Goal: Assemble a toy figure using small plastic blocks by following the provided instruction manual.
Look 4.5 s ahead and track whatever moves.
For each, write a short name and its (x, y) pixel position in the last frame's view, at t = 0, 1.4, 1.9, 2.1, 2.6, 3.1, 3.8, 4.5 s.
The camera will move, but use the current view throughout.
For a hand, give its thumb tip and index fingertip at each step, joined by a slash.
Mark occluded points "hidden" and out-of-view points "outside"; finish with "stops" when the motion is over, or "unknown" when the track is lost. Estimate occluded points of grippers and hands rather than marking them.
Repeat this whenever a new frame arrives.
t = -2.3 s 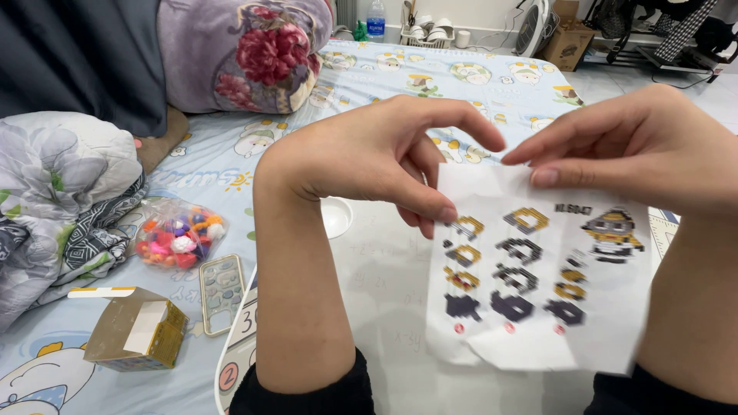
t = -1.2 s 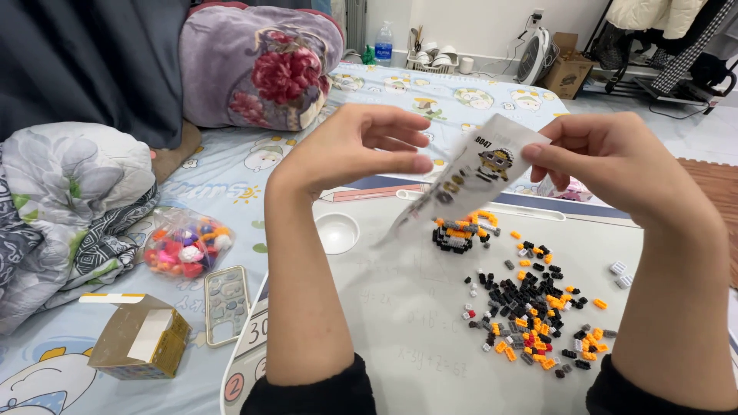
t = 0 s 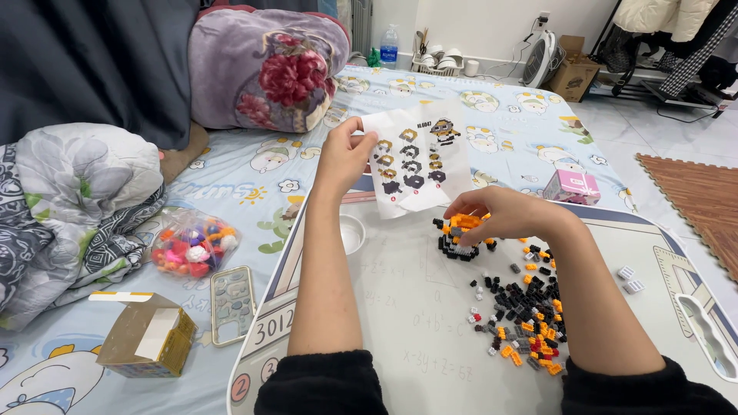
white paper instruction sheet: (415, 158) (437, 193) (438, 194) (439, 195) (431, 200) (426, 212) stops
partly built block figure body: (460, 236) (462, 249) (461, 250) stops
left hand: (375, 138)/(380, 136) (404, 167)/(403, 168) (403, 168)/(404, 169) (405, 169)/(404, 169) (395, 174)/(399, 172) (387, 187)/(391, 187) (379, 192)/(382, 197) (405, 192)/(412, 180)
right hand: (462, 246)/(449, 218) (479, 261)/(463, 230) (487, 259)/(455, 239) (483, 260)/(450, 239) (490, 260)/(452, 240) (484, 257)/(447, 241) stops

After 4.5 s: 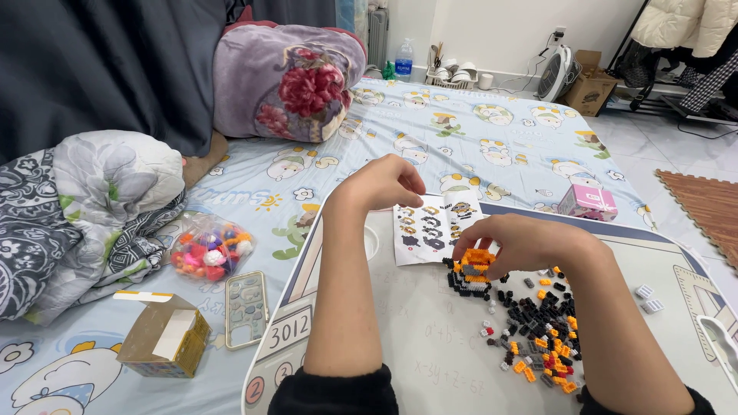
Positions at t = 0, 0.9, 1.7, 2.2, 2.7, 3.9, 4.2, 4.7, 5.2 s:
white paper instruction sheet: (437, 227) (437, 227) (437, 227) (437, 226) (459, 213) (465, 220) stops
left hand: (414, 206)/(422, 194) (418, 228)/(424, 219) (424, 236)/(417, 224) (399, 204)/(387, 197) (415, 183)/(417, 179) (419, 192)/(421, 187) stops
right hand: (492, 278)/(455, 258) (497, 275)/(463, 252) (491, 269)/(460, 245) (492, 270)/(458, 245) (492, 279)/(458, 256) (499, 292)/(463, 267) stops

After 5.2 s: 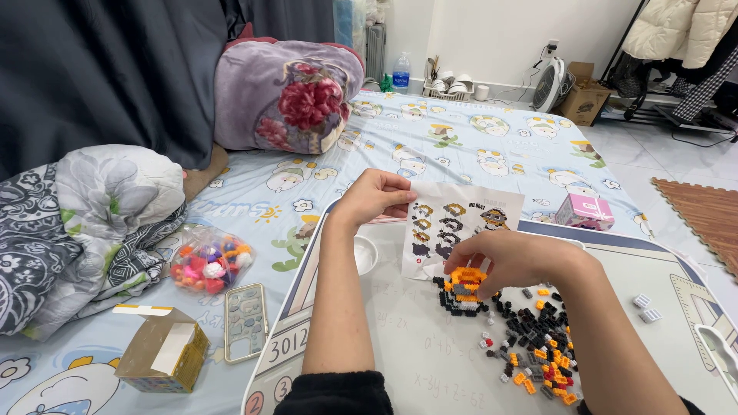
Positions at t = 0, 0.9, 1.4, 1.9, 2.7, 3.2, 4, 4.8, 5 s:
white paper instruction sheet: (460, 229) (459, 233) (451, 234) (442, 232) (429, 217) (440, 233) stops
orange and white block ring: hidden hidden (506, 250) (506, 250) (497, 239) (532, 202) (527, 233) (496, 258) (494, 258)
left hand: (413, 201)/(417, 196) (415, 197)/(412, 200) (409, 194)/(408, 198) (401, 192)/(401, 197) (384, 183)/(384, 177) (396, 200)/(401, 194) (402, 195)/(400, 199) (399, 201)/(405, 197) (399, 200)/(404, 196)
right hand: (491, 299)/(456, 277) (500, 267)/(485, 254) (568, 285)/(553, 283) (606, 300)/(598, 306) (495, 254)/(502, 237) (527, 215)/(534, 200) (535, 246)/(516, 224) (502, 278)/(493, 247) (500, 281)/(490, 250)

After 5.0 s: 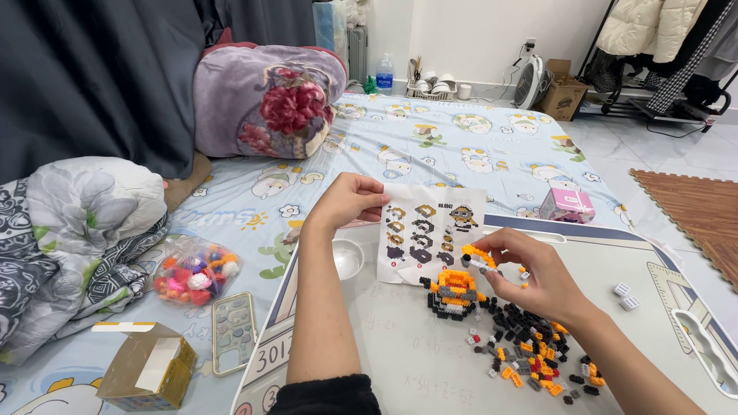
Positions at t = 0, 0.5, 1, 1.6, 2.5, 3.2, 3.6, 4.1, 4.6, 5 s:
orange and white block ring: (480, 256) (479, 252) (464, 276) (458, 281) (458, 282) (458, 282) (458, 282) (460, 280) stops
right hand: (486, 278)/(476, 248) (487, 271)/(477, 244) (472, 295)/(464, 265) (466, 298)/(460, 269) (473, 304)/(463, 269) (470, 302)/(463, 276) (471, 300)/(463, 273) (474, 296)/(467, 269) (475, 295)/(474, 271) (477, 295)/(476, 266)

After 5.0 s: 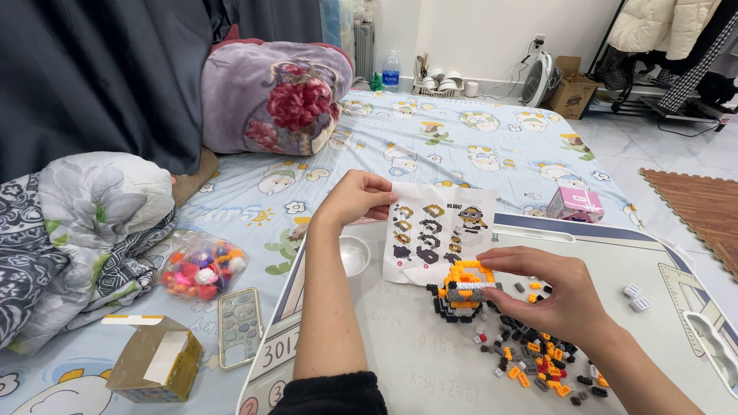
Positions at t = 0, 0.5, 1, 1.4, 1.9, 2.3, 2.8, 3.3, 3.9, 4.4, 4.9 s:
white paper instruction sheet: (438, 234) (438, 234) (438, 234) (439, 234) (439, 234) (438, 234) (438, 234) (438, 234) (428, 246) (437, 247) (437, 247)
orange and white block ring: (472, 276) (484, 264) (471, 274) (465, 280) (464, 282) stops
left hand: (397, 196)/(394, 201) (397, 195)/(394, 201) (394, 201)/(398, 196) (395, 201)/(399, 196) (395, 201)/(399, 197) (394, 203)/(398, 197) (393, 202)/(397, 197) (394, 203)/(398, 197) (381, 219)/(377, 209) (454, 279)/(459, 269) (452, 273)/(458, 268)
right hand: (484, 295)/(483, 266) (496, 281)/(496, 257) (488, 288)/(481, 264) (479, 292)/(472, 267) (477, 296)/(471, 269) (475, 297)/(466, 278) (475, 296)/(467, 283) (473, 294)/(466, 287) (471, 297)/(465, 290) stops

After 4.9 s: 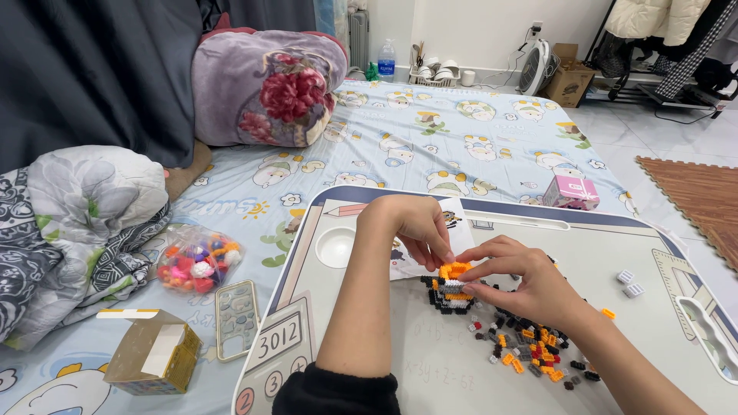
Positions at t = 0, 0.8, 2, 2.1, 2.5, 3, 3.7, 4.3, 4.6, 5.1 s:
white paper instruction sheet: (431, 239) (431, 239) (431, 240) (439, 240) (442, 226) (442, 229) stops
left hand: (448, 264)/(454, 258) (447, 268)/(456, 258) (392, 217)/(381, 201) (394, 215)/(392, 205) (395, 193)/(398, 184) (394, 198)/(397, 189) stops
right hand: (465, 289)/(458, 281) (474, 288)/(459, 263) (472, 288)/(463, 270) stops

